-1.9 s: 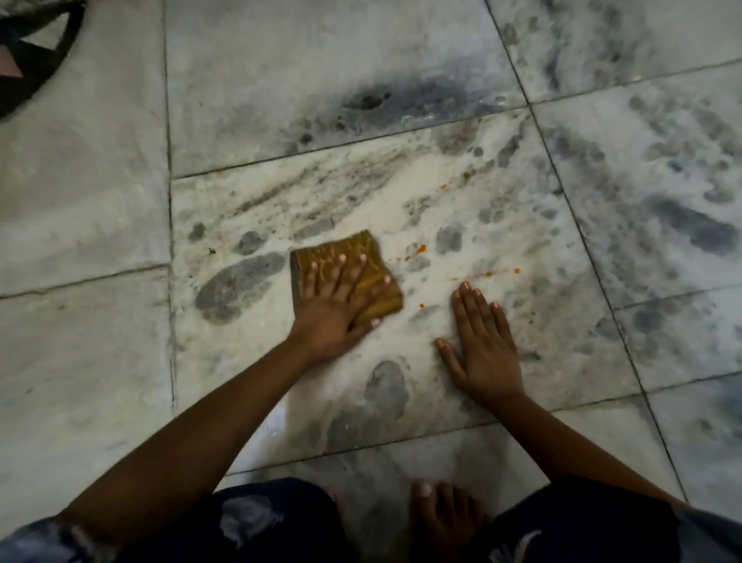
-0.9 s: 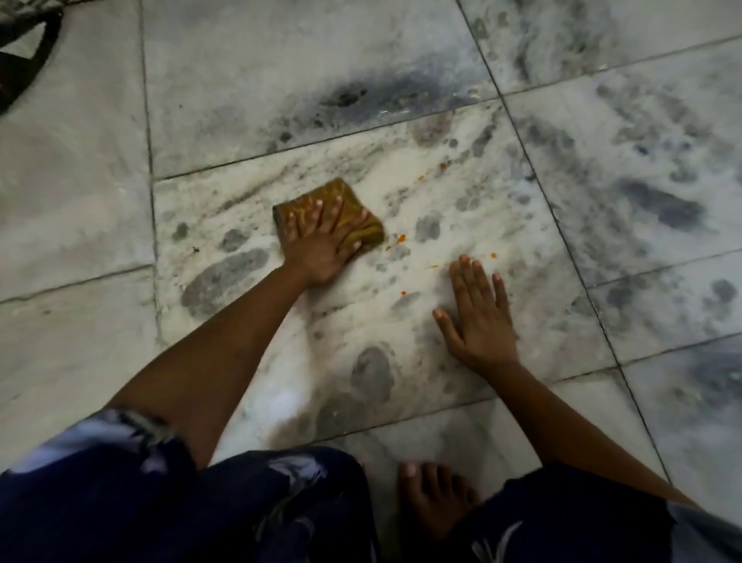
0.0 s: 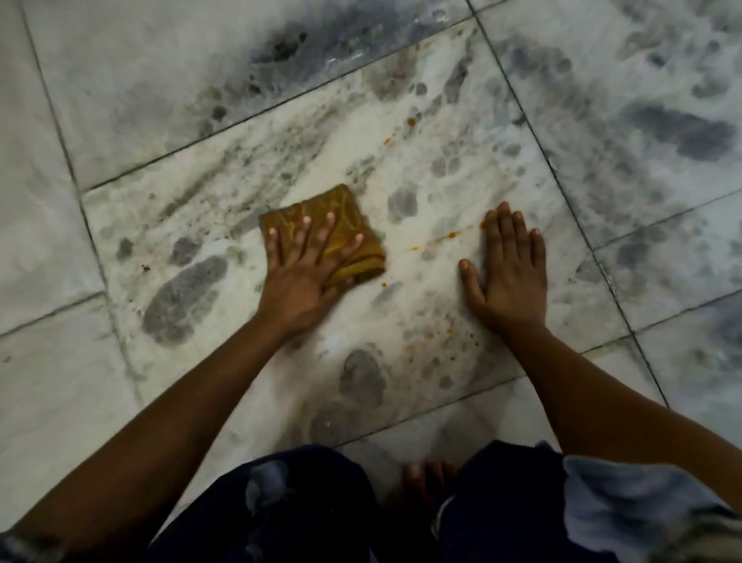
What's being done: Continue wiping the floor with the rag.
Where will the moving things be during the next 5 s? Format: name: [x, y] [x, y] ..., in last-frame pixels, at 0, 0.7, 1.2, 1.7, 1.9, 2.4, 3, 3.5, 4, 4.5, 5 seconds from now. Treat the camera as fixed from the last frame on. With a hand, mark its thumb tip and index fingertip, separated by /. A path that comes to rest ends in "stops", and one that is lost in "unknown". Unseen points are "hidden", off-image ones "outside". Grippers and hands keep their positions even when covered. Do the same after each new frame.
mustard-brown patterned rag: [322, 238] [353, 134] [373, 112] [378, 105] [430, 140] [441, 142] [471, 186] [479, 183] [421, 185] [406, 216] [377, 251]
left hand: [354, 274]/[357, 233] [389, 154]/[387, 118] [412, 143]/[410, 100] [416, 136]/[416, 91] [459, 180]/[471, 137] [476, 177]/[488, 136] [494, 244]/[506, 182] [500, 226]/[521, 182] [447, 216]/[456, 170] [436, 249]/[443, 204] [410, 283]/[408, 235]
right hand: [464, 260]/[493, 211] [464, 258]/[493, 212] [465, 258]/[492, 213] [466, 257]/[492, 213] [465, 257]/[491, 213] [473, 256]/[501, 212] [517, 286]/[552, 245] [517, 286]/[552, 245] [518, 287]/[553, 243] [524, 286]/[555, 243] [524, 291]/[549, 248]

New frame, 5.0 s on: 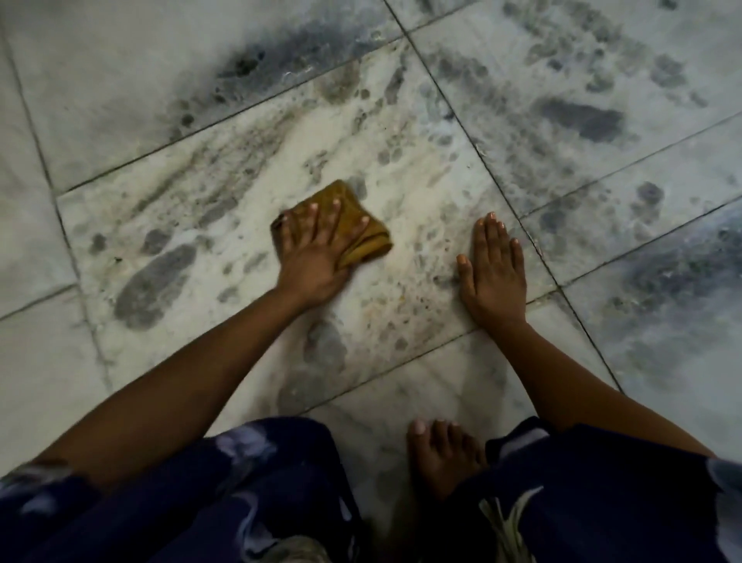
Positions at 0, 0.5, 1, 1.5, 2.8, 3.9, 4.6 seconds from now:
mustard-brown patterned rag: [332, 229] [349, 264] [360, 305] [301, 257] [249, 208] [213, 277] [283, 273]
left hand: [363, 255]/[358, 213] [365, 298]/[380, 261] [363, 346]/[402, 303] [327, 288]/[326, 245] [279, 232]/[266, 197] [245, 306]/[233, 268] [269, 261]/[285, 255]
right hand: [463, 256]/[482, 220] [458, 259]/[477, 222] [457, 260]/[477, 221] [457, 259]/[478, 220] [454, 264]/[476, 224] [452, 264]/[475, 224] [433, 256]/[455, 214]

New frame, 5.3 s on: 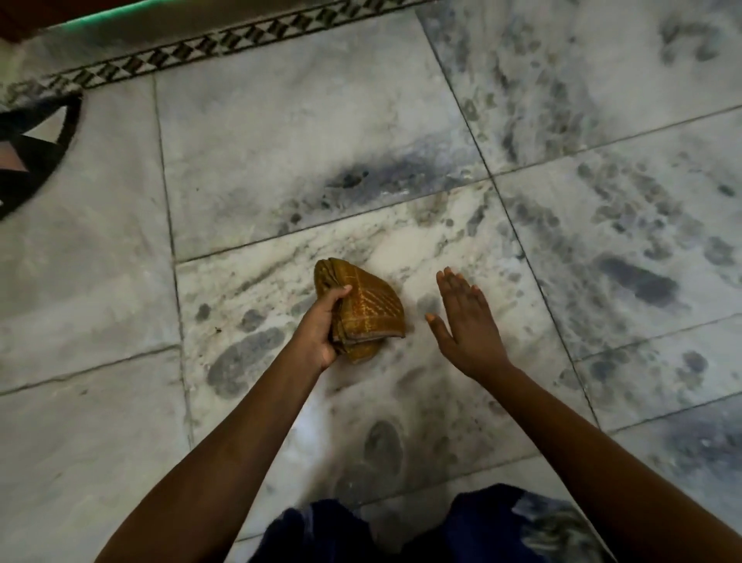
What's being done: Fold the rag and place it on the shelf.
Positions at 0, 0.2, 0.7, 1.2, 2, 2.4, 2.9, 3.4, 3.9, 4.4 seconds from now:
mustard-brown patterned rag: [359, 308] [334, 267] hidden hidden hidden hidden hidden hidden hidden hidden
left hand: [354, 287]/[362, 293] [326, 238]/[339, 251] unknown
right hand: [430, 311]/[442, 271] [420, 275]/[433, 224] unknown

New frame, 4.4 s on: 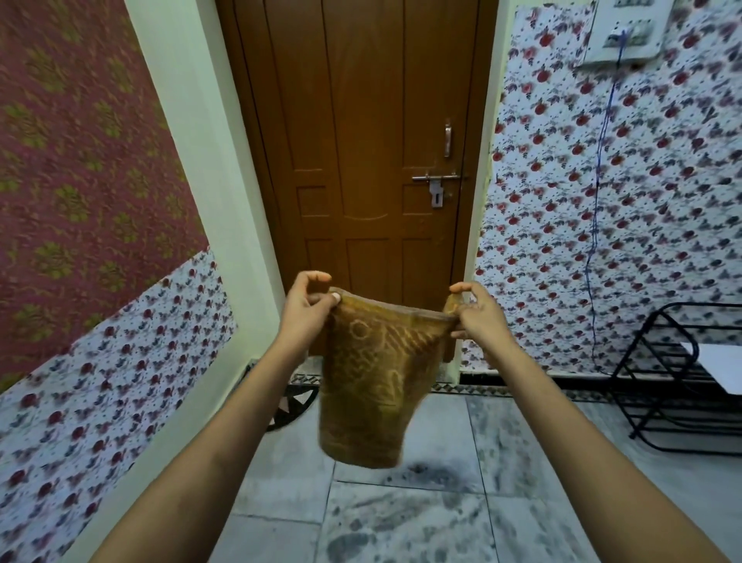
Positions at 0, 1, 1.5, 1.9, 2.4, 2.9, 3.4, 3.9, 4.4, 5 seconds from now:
mustard-brown patterned rag: [377, 374] [374, 375] [372, 410] [359, 413] [361, 400] [362, 375] [401, 387] [377, 319] [352, 305] [371, 389]
left hand: [335, 290]/[334, 277] [356, 313]/[355, 308] [370, 337]/[372, 327] [377, 355]/[373, 334] [342, 327]/[350, 321] [324, 323]/[331, 320] [372, 322]/[368, 316] [388, 227]/[389, 228] [298, 222]/[299, 230] [351, 352]/[358, 345]
right hand: [457, 305]/[448, 290] [404, 330]/[405, 338] [382, 332]/[380, 335] [393, 333]/[379, 343] [378, 351]/[372, 341] [383, 330]/[388, 324] [376, 311]/[385, 280] [375, 346]/[373, 329] [411, 341]/[401, 338] [376, 365]/[381, 357]

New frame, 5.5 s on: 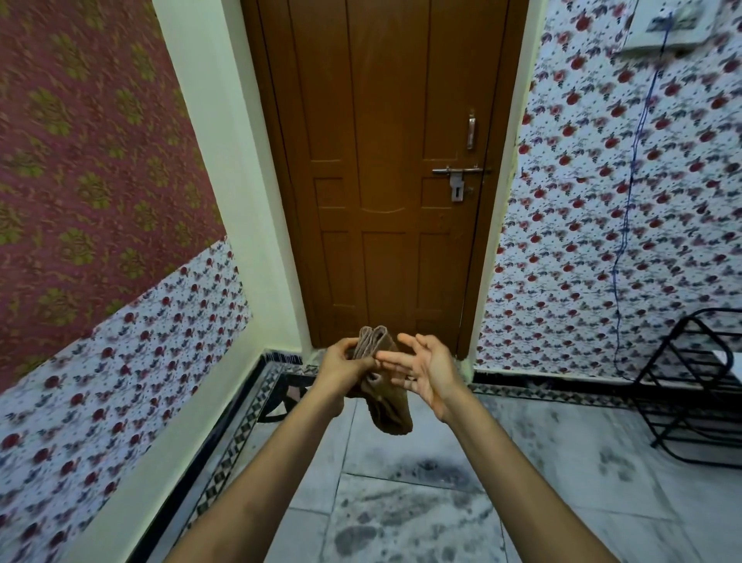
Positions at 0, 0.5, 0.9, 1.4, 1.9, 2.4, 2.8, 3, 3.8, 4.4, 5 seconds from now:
mustard-brown patterned rag: [384, 383] [371, 360] [371, 390] [376, 407] [499, 406] [676, 396] outside outside outside outside outside
left hand: [379, 362]/[373, 344] [339, 353]/[349, 348] [343, 358]/[344, 367] [350, 390]/[352, 386] [470, 386]/[473, 383] [638, 376]/[638, 373] [723, 347]/[703, 347] outside outside outside outside
right hand: [416, 336]/[393, 337] [410, 348]/[391, 355] [391, 371]/[389, 373] [398, 390]/[397, 396] [520, 393]/[518, 400] [699, 382]/[694, 387] outside outside outside outside outside

